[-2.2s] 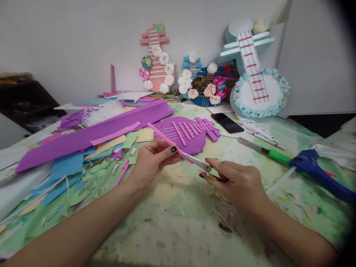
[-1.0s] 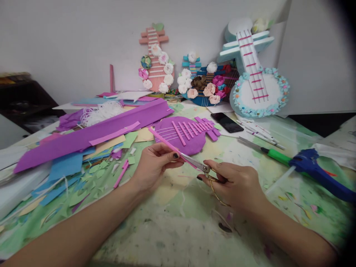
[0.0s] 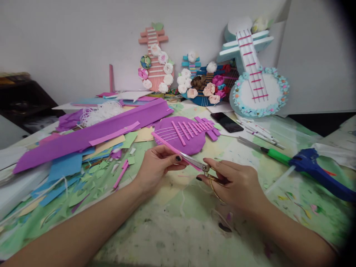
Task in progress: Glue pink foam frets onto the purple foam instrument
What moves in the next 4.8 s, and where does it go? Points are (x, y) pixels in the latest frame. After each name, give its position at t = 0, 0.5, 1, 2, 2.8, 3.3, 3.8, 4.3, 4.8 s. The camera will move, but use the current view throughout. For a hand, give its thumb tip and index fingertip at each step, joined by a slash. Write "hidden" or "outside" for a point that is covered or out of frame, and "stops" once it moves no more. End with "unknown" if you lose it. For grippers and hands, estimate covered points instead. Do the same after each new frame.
left hand: (184, 156)/(180, 156) (184, 155)/(179, 155) (184, 155)/(179, 156) (188, 158)/(183, 159) (187, 159)/(183, 159) (187, 160)/(185, 158) (191, 163)/(185, 157) stops

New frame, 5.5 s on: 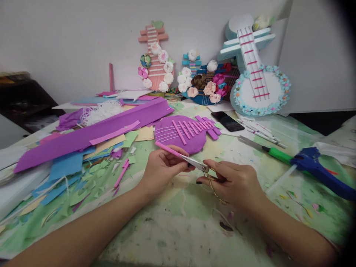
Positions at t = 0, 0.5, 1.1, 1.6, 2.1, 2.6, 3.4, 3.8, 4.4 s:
pink foam strip: (178, 154) (179, 155) (179, 155) (180, 157) (182, 158) (182, 158) (183, 159) stops
left hand: (191, 164)/(188, 157) (192, 167)/(189, 159) (194, 167)/(191, 159) (195, 167)/(191, 160) (196, 170)/(193, 162) (197, 169)/(193, 163) (200, 172)/(195, 164) (201, 173)/(196, 164) (201, 174)/(199, 165)

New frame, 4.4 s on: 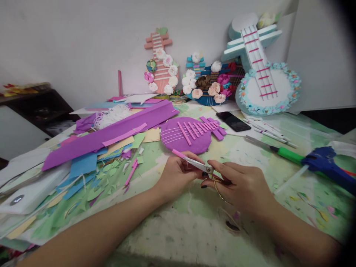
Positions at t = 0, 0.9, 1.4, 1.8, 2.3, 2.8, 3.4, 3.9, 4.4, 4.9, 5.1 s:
pink foam strip: (190, 161) (158, 129) (153, 121) (149, 127) (163, 147) (169, 149) (77, 151) (160, 179) (171, 167) (160, 172) (108, 205)
gold-handled scissors: (210, 170) (235, 148) (243, 156) stops
purple foam instrument: (190, 133) (190, 133) (189, 132) (182, 128) (204, 125) (194, 135) (195, 136) (183, 144) (182, 145) (182, 143) (185, 144)
left hand: (206, 174)/(204, 165) (168, 132)/(169, 137) (156, 131)/(156, 136) (161, 136)/(154, 139) (176, 149)/(164, 156) (176, 153)/(172, 162) (113, 151)/(99, 164) (170, 181)/(166, 193) (176, 169)/(171, 184) (166, 177)/(165, 192) (158, 212)/(128, 249)
right hand: (207, 180)/(209, 164) (240, 150)/(234, 151) (198, 149)/(200, 153) (193, 131)/(191, 132) (222, 152)/(226, 145) (213, 162)/(219, 154) (217, 162)/(220, 151) (209, 190)/(212, 171) (206, 193)/(213, 176) (207, 190)/(213, 174) (209, 187)/(214, 172)

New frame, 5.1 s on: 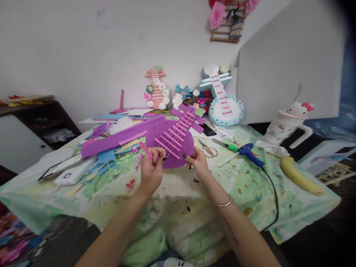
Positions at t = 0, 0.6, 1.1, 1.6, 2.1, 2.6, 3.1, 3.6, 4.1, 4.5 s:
pink foam strip: (147, 152) (169, 151) (174, 147) (149, 155) (156, 194) (167, 180) (166, 161) (163, 160) stops
purple foam instrument: (173, 139) (175, 136) (174, 136) (173, 139) (175, 156) stops
left hand: (163, 157)/(155, 163) (173, 152)/(173, 157) (175, 151)/(173, 156) (171, 163)/(160, 170) (152, 190)/(154, 196) (159, 169)/(158, 169) (163, 163)/(158, 151) (170, 172)/(157, 147) (172, 171)/(154, 143) (171, 173)/(153, 144)
right hand: (183, 156)/(187, 152) (184, 155)/(189, 153) (183, 156)/(188, 154) (185, 155)/(190, 153) (194, 177)/(192, 169) (184, 190)/(180, 188) (177, 171)/(174, 172) (173, 169)/(173, 170) (173, 171)/(173, 172) (172, 172)/(172, 173)

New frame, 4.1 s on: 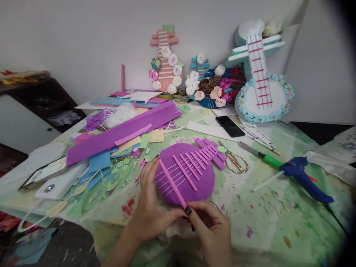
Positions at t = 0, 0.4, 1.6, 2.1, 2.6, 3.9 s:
pink foam strip: (173, 185) (173, 185) hidden (172, 196) (168, 192) (173, 196)
blue hot glue gun: (300, 171) (300, 171) (300, 171) (299, 172) (313, 186) (228, 230)
right hand: (187, 210)/(187, 208) (186, 213)/(185, 212) (206, 213)/(200, 207) (302, 185)/(307, 183) (305, 209)/(274, 196) (223, 246)/(217, 249)

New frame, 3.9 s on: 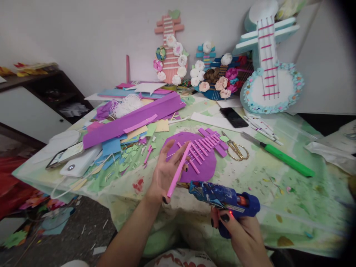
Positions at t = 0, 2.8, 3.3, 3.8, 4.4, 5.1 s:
pink foam strip: (179, 170) hidden (181, 186) (180, 185) (180, 185) (180, 179)
blue hot glue gun: (225, 200) (228, 169) (232, 171) (233, 171) (223, 178) (217, 182)
right hand: (221, 211)/(215, 215) (228, 175)/(219, 180) (229, 177)/(218, 185) (233, 178)/(221, 180) (221, 184)/(211, 189) (217, 192)/(207, 198)

